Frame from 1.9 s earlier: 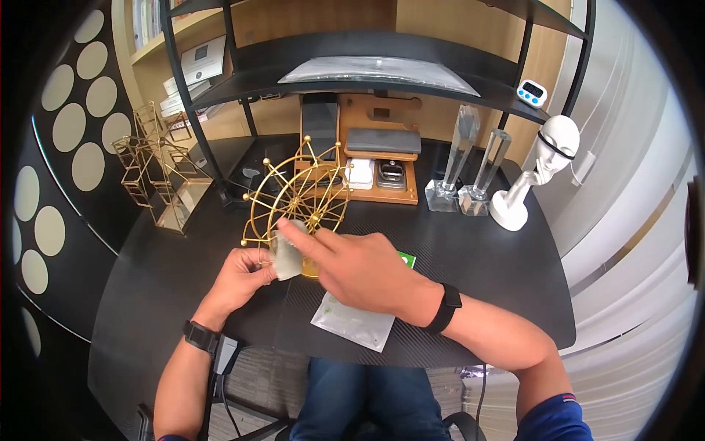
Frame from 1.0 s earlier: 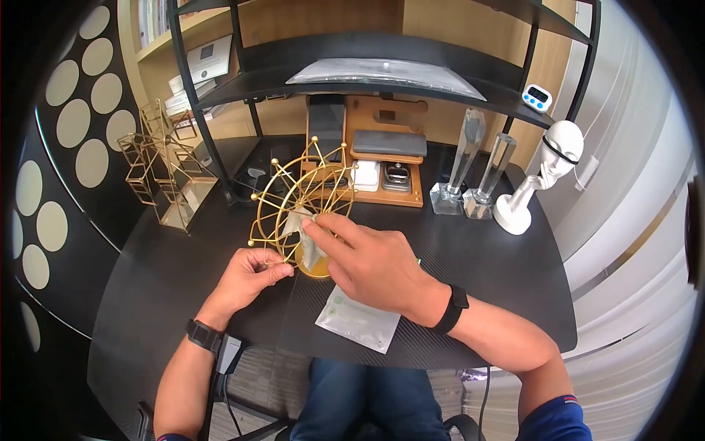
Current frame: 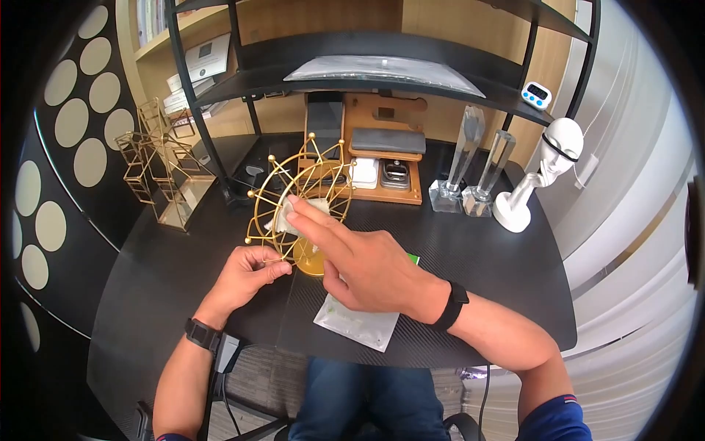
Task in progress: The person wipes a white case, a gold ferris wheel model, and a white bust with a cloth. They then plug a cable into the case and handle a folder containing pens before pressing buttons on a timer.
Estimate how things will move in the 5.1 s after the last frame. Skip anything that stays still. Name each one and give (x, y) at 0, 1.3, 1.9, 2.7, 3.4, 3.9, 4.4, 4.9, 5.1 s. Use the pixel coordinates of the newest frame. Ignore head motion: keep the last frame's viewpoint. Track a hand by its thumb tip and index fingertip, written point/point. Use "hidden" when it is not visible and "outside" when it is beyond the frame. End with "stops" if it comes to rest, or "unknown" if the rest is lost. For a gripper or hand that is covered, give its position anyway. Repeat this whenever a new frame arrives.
small pale grey cloth: (298, 215) (297, 227) (304, 217) (308, 218) (319, 207) (321, 193) (319, 198) (336, 200) (343, 193)
right hand: (335, 271)/(297, 214) (337, 263)/(303, 220) (339, 256)/(317, 210) (343, 258)/(313, 204) (347, 240)/(328, 189) (350, 235)/(331, 177) (348, 238)/(323, 187) (361, 224)/(340, 182) (360, 222)/(350, 179)

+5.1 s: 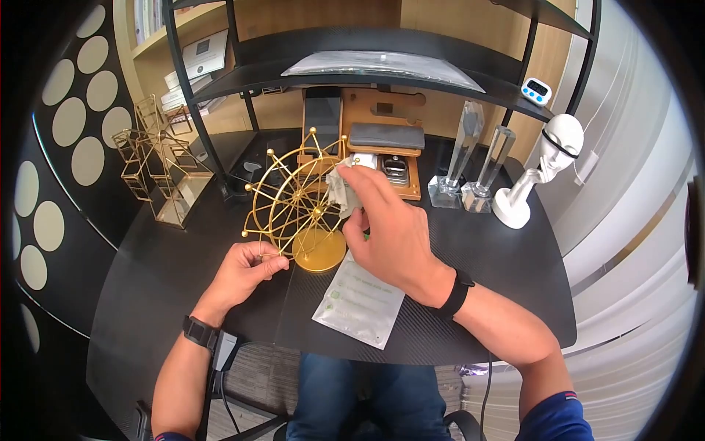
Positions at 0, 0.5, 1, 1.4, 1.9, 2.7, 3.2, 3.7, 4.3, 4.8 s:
small pale grey cloth: (342, 189) (333, 195) (329, 203) (343, 183) (336, 183) (327, 192) (328, 192) (328, 193) (319, 218) (316, 225)
right hand: (358, 218)/(349, 174) (352, 227)/(335, 190) (349, 234)/(337, 194) (358, 229)/(352, 178) (355, 236)/(343, 185) (350, 243)/(335, 195) (351, 242)/(335, 196) (350, 244)/(334, 196) (340, 254)/(323, 218) (341, 250)/(318, 212)

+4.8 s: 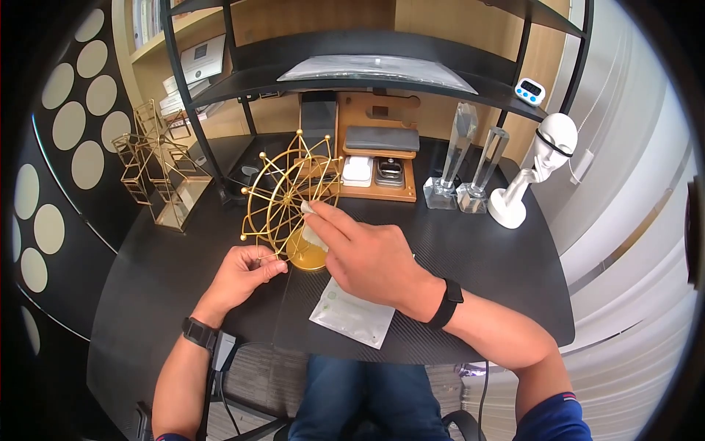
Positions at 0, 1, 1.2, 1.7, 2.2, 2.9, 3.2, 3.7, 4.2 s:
right hand: (336, 251)/(313, 214) (339, 253)/(321, 218) (333, 260)/(313, 224) (341, 251)/(327, 211) (337, 255)/(311, 212) (341, 251)/(327, 206) (338, 255)/(317, 215) (342, 250)/(323, 203) (338, 256)/(318, 211)

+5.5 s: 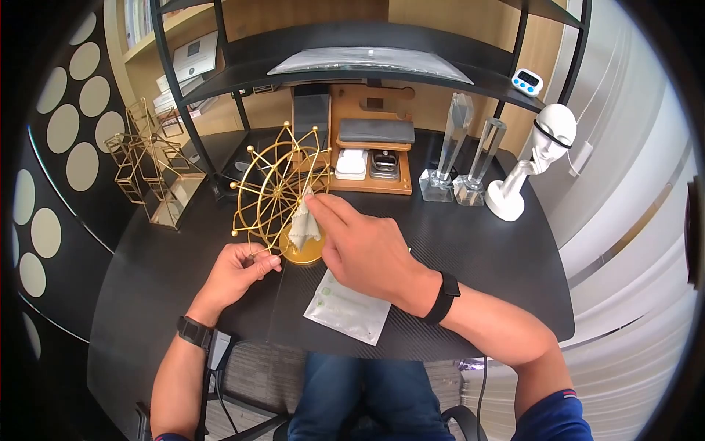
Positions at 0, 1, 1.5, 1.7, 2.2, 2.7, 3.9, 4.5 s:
gold ferris wheel model: (282, 194) (281, 193) (282, 193) (282, 194) (290, 197) (297, 196) (299, 194) (309, 196)
small pale grey cloth: (304, 222) (311, 226) (307, 225) (308, 220) (318, 208) (315, 213) (277, 256) hidden
left hand: (277, 259)/(274, 269) (278, 259)/(275, 270) (275, 256)/(256, 212) (280, 265)/(276, 225) (281, 273)/(284, 231) (285, 282)/(289, 234) (288, 284)/(292, 239) (293, 281)/(302, 242)
right hand: (336, 243)/(315, 198) (335, 246)/(312, 205) (334, 243)/(308, 201) (337, 240)/(311, 198) (339, 237)/(321, 192) (335, 225)/(323, 205) (306, 273)/(288, 264) (317, 269)/(312, 249)

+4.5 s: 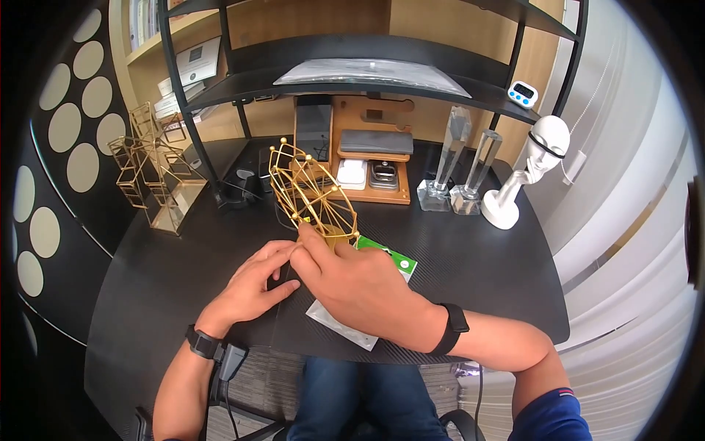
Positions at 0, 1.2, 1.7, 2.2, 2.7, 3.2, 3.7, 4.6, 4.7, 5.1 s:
gold ferris wheel model: (313, 205) (284, 210) (287, 214) stops
small pale grey cloth: hidden (319, 245) (335, 223) (315, 204) (314, 198) (313, 198) (316, 197) (311, 206) (312, 210) (317, 193)
left hand: (295, 287)/(305, 250) (284, 261)/(280, 232) (287, 264)/(284, 234) (290, 267)/(287, 234) stops
right hand: (320, 275)/(316, 256) (335, 239)/(329, 220) (349, 201)/(351, 190) (334, 221)/(330, 198) (339, 236)/(323, 202) (337, 241)/(323, 201) (343, 238)/(327, 189) (341, 238)/(317, 197) (340, 242)/(316, 203) (350, 235)/(330, 182)

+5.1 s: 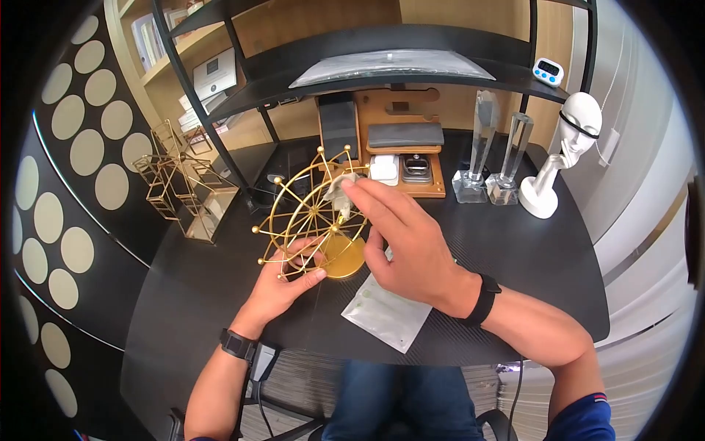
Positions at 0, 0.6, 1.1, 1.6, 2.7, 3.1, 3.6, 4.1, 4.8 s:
small pale grey cloth: (342, 195) (350, 191) (347, 193) (328, 202) (331, 221) (318, 221) (315, 226) (330, 229) (335, 211)
right hand: (380, 236)/(353, 184) (369, 252)/(338, 201) (365, 263)/(333, 219) (358, 268)/(317, 223) (361, 270)/(322, 241) (358, 272)/(316, 242) (356, 278)/(312, 251) (349, 281)/(326, 255) (359, 267)/(326, 231)

